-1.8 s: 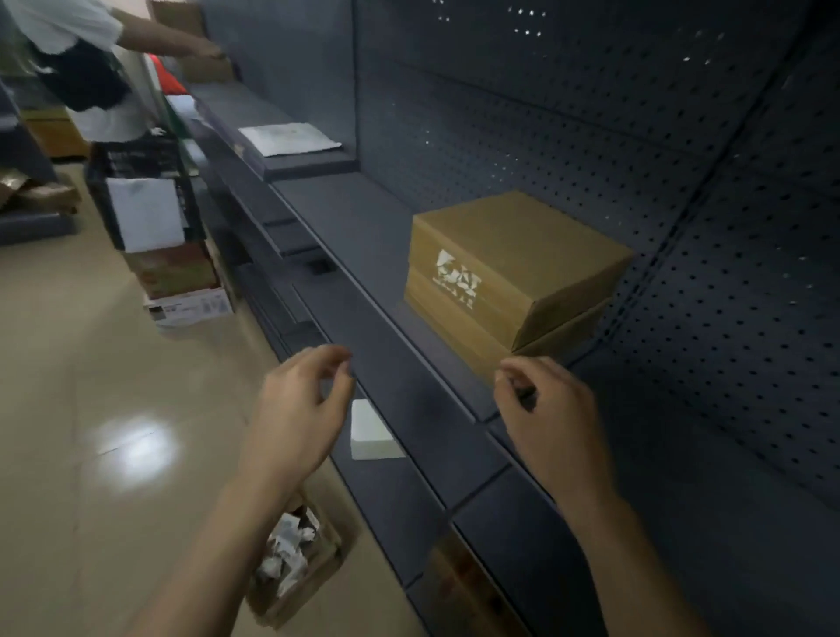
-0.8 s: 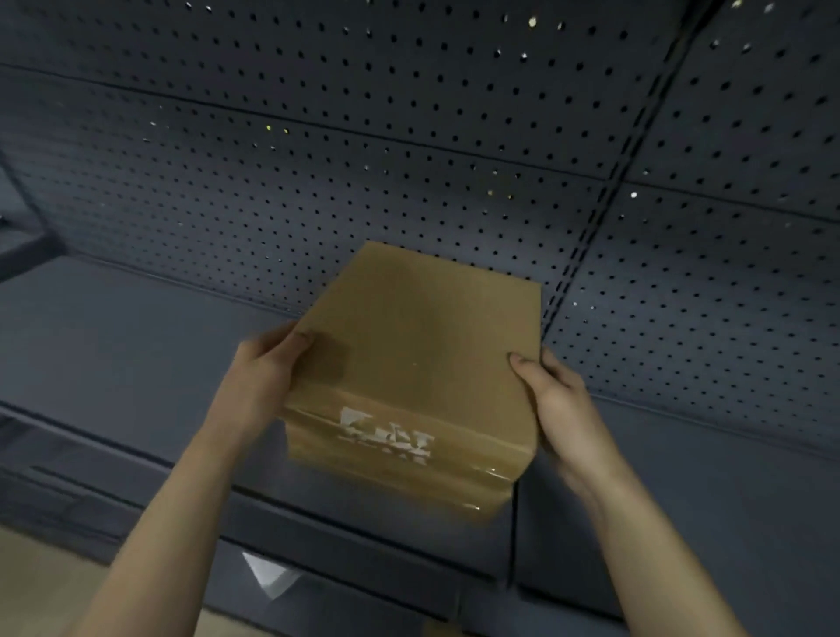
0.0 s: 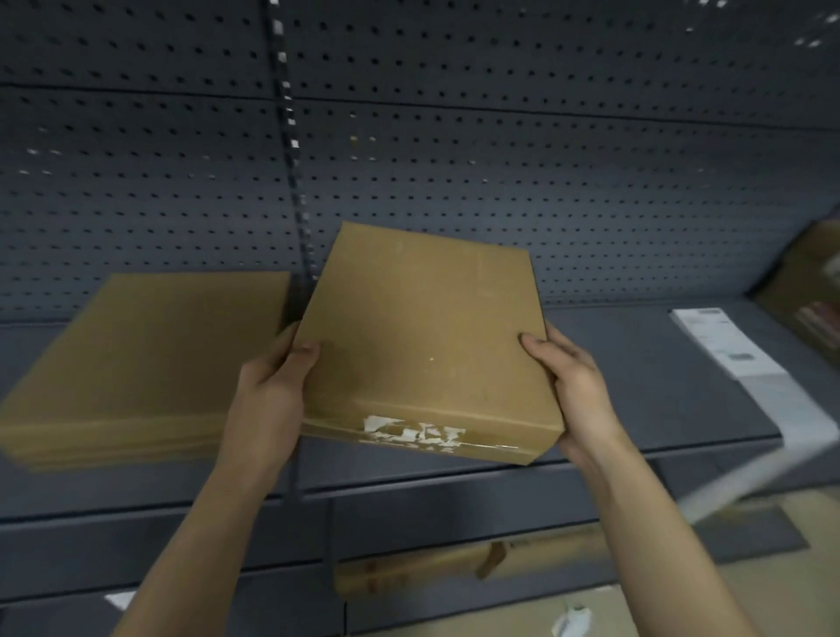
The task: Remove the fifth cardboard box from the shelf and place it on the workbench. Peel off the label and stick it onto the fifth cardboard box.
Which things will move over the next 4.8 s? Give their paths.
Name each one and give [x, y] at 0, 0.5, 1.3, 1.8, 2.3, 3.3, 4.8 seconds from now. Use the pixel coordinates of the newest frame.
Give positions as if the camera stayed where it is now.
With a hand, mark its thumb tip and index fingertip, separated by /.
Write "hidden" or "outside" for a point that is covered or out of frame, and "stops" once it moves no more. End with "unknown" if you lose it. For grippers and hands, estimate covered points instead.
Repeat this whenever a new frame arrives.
cardboard box with torn sticker residue: [427, 341] [581, 361] [577, 344] [564, 347] stops
strip of labels on backing paper: [781, 401] [781, 401] [781, 401] [781, 401] [780, 411] [784, 421] outside
white shipping label: [722, 341] [722, 341] [722, 341] [722, 341] [726, 341] [738, 343] [794, 329]
left hand: [312, 337]/[332, 322] [523, 361]/[538, 345] [530, 355]/[537, 335] [718, 341]/[744, 335] [782, 386]/[790, 384] [760, 391]/[746, 391] [805, 384]/[814, 382]
right hand: [524, 339]/[509, 318] [666, 354]/[648, 339] [655, 332]/[641, 319] [775, 370]/[774, 359] [773, 383]/[780, 356] [769, 401]/[779, 388] [832, 385]/[806, 375]

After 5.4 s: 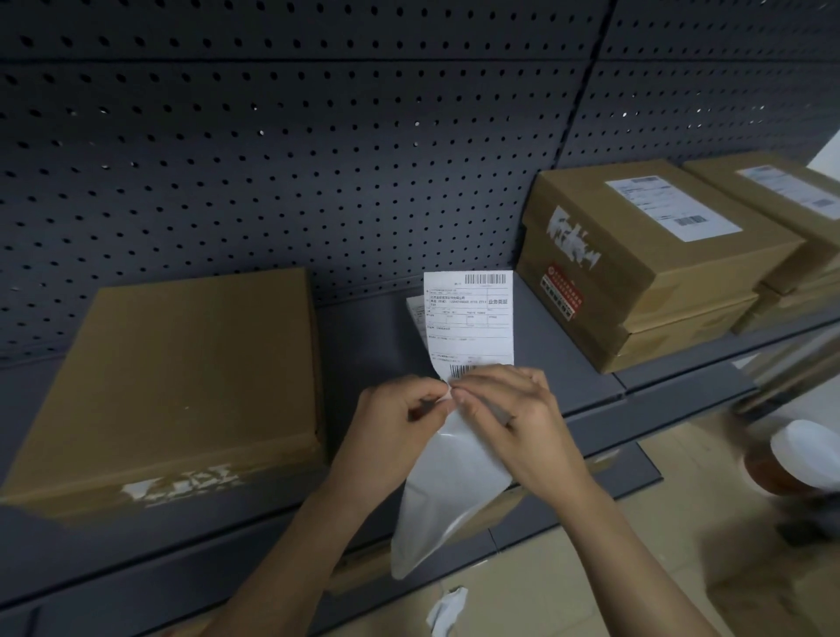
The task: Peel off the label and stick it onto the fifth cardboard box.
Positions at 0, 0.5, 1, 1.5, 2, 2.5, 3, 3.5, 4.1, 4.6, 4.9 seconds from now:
strip of labels on backing paper: [453, 460] [453, 438] [453, 414] [446, 412] [432, 415] [450, 459] [475, 367] stops
white shipping label: [470, 326] [471, 313] [477, 307] [514, 314] [516, 274] [535, 225] [349, 290] [105, 312] [123, 315] [136, 315] [148, 318]
left hand: [448, 402]/[452, 402] [432, 389]/[433, 332] [424, 387]/[441, 348] [411, 393]/[431, 358] [398, 407]/[411, 382] [415, 467]/[407, 480] [292, 372]/[324, 375] [60, 345]/[95, 346] [64, 340]/[97, 331] [86, 343]/[114, 331] [85, 346]/[101, 354]
right hand: [459, 393]/[448, 382] [502, 338]/[492, 342] [528, 304]/[520, 324] [555, 267]/[542, 290] [575, 208]/[559, 228] [603, 172]/[584, 177] [372, 247]/[355, 260] [40, 452]/[63, 403] [164, 316]/[164, 330] [173, 309]/[173, 319] [175, 324]/[190, 330]

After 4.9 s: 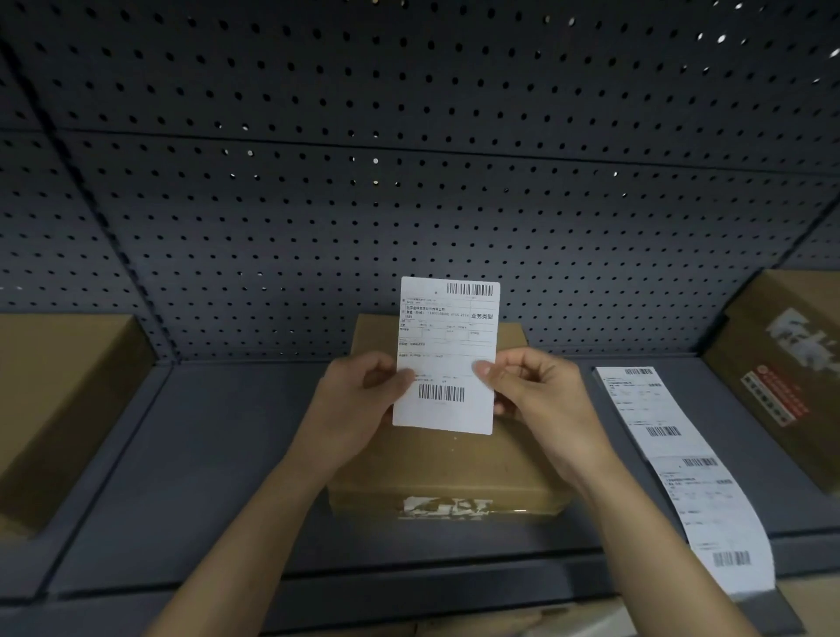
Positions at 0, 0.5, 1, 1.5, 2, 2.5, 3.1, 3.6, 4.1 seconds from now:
white shipping label: [446, 355] [451, 357] [452, 372] [451, 376] [448, 378] [448, 389] [446, 385] [447, 394] [442, 382]
left hand: [410, 371]/[417, 379] [413, 374]/[416, 386] [420, 415]/[420, 396] [425, 427]/[420, 400] [422, 422]/[409, 369] [421, 425]/[402, 351] [383, 400]/[368, 368] [378, 398]/[350, 363] [372, 398]/[361, 366]
right hand: [480, 366]/[482, 372] [477, 384]/[484, 371] [476, 410]/[485, 390] [473, 421]/[483, 393] [474, 421]/[486, 365] [486, 444]/[492, 368] [467, 441]/[448, 409] [457, 365]/[453, 335] [426, 445]/[405, 410]

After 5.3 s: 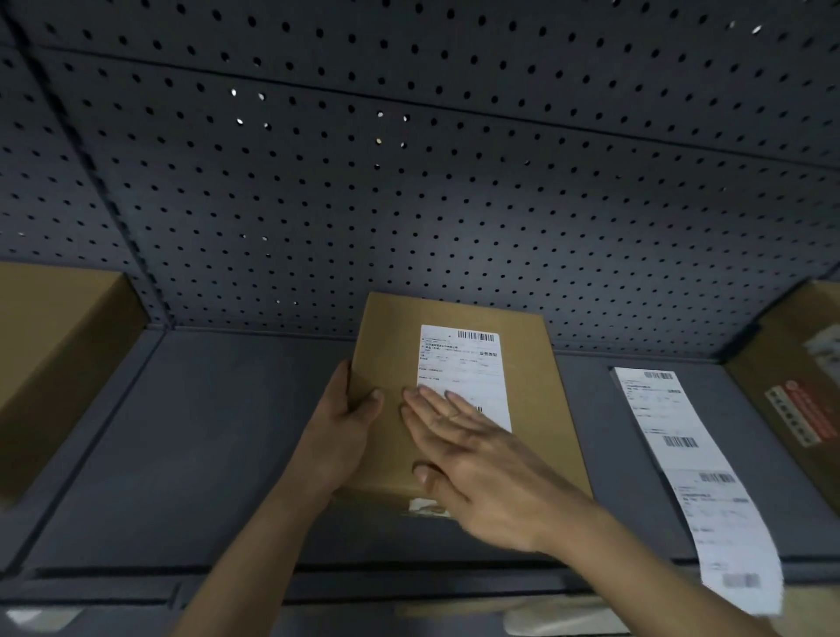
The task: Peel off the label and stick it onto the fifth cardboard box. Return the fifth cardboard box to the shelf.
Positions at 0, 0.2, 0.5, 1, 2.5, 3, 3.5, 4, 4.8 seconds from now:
cardboard box with torn sticker residue: [459, 405] [459, 404] [457, 408] [458, 410] [481, 416] [654, 496] outside outside outside
white shipping label: [463, 378] [464, 381] [462, 381] [461, 391] [501, 410] [822, 587] outside outside outside
left hand: [378, 390]/[378, 363] [380, 388]/[379, 362] [378, 387]/[371, 357] [376, 384]/[367, 353] [400, 448]/[410, 395] [643, 605]/[633, 511] outside outside outside
right hand: [416, 465]/[403, 400] [423, 482]/[401, 424] [419, 410]/[410, 368] [423, 345]/[431, 304] [594, 478]/[597, 433] outside outside outside outside

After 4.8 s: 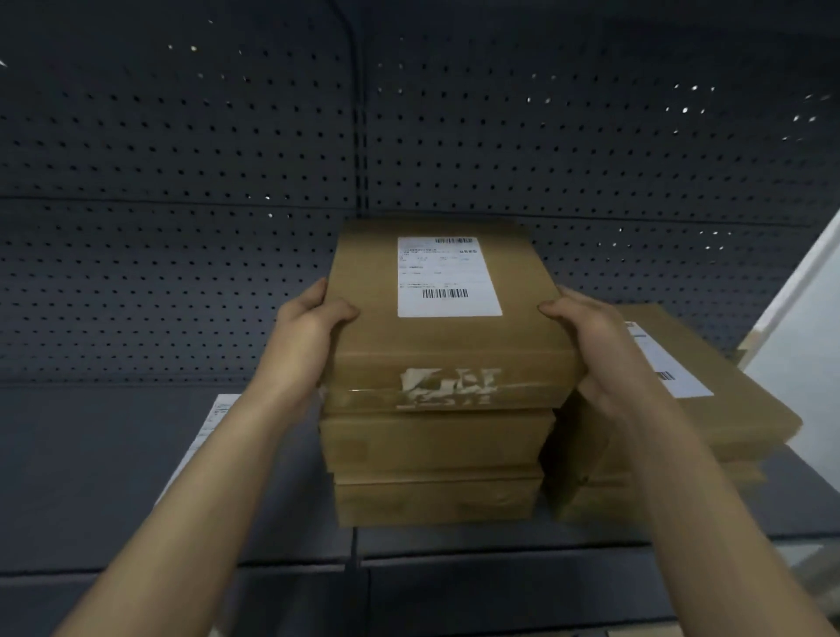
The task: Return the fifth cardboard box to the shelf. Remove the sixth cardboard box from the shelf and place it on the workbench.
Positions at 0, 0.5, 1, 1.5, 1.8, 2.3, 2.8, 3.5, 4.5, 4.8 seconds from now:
cardboard box with torn sticker residue: [449, 315] [436, 327] [416, 311] stops
white shipping label: [446, 276] [433, 289] [441, 285] stops
left hand: [354, 311]/[369, 289] [344, 317]/[360, 305] [269, 313]/[267, 281] outside outside outside outside outside outside outside
right hand: [538, 306]/[531, 290] [521, 314]/[508, 312] [522, 271]/[519, 246] outside outside outside outside outside outside outside

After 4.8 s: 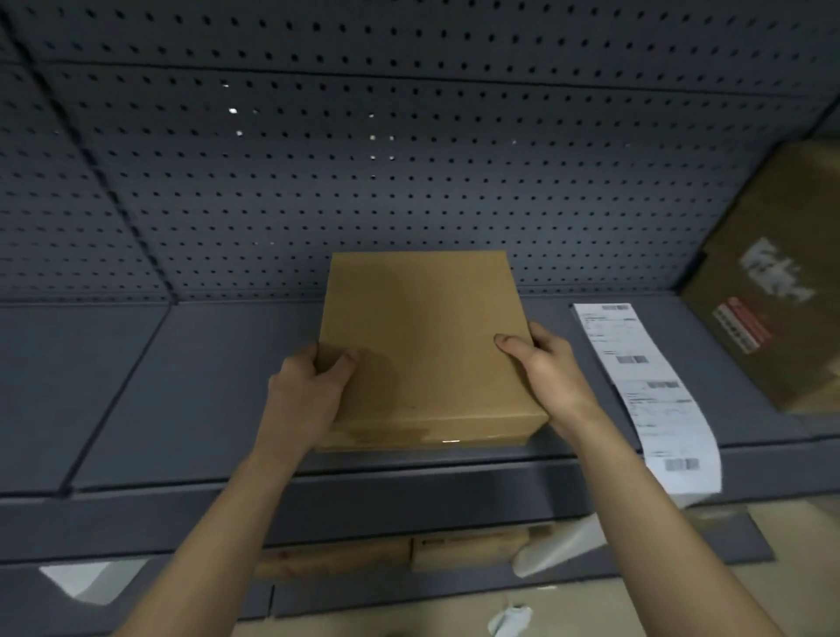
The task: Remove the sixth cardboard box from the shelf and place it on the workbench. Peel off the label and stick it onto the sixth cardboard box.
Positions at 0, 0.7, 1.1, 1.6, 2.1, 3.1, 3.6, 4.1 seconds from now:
plain cardboard box: [427, 348] [450, 340] [452, 347] stops
strip of labels on backing paper: [648, 384] [648, 384] [648, 384] [643, 388] [647, 397] [669, 467] [684, 493] [658, 481]
white shipping label: [673, 436] [673, 436] [673, 436] [668, 438] [672, 434] [681, 414] [697, 426] [721, 396]
left hand: [351, 344]/[347, 357] [388, 338]/[367, 347] [523, 358]/[523, 331] [679, 504]/[654, 514] [677, 504]/[676, 507] [711, 470]/[731, 467] [707, 477]/[731, 432] [664, 478]/[684, 432]
right hand: [500, 337]/[496, 328] [524, 329]/[523, 320] [658, 367]/[650, 359] [731, 461]/[736, 458] [710, 488]/[702, 473] [733, 464]/[719, 454] [756, 435]/[754, 439] [767, 356]/[772, 368]

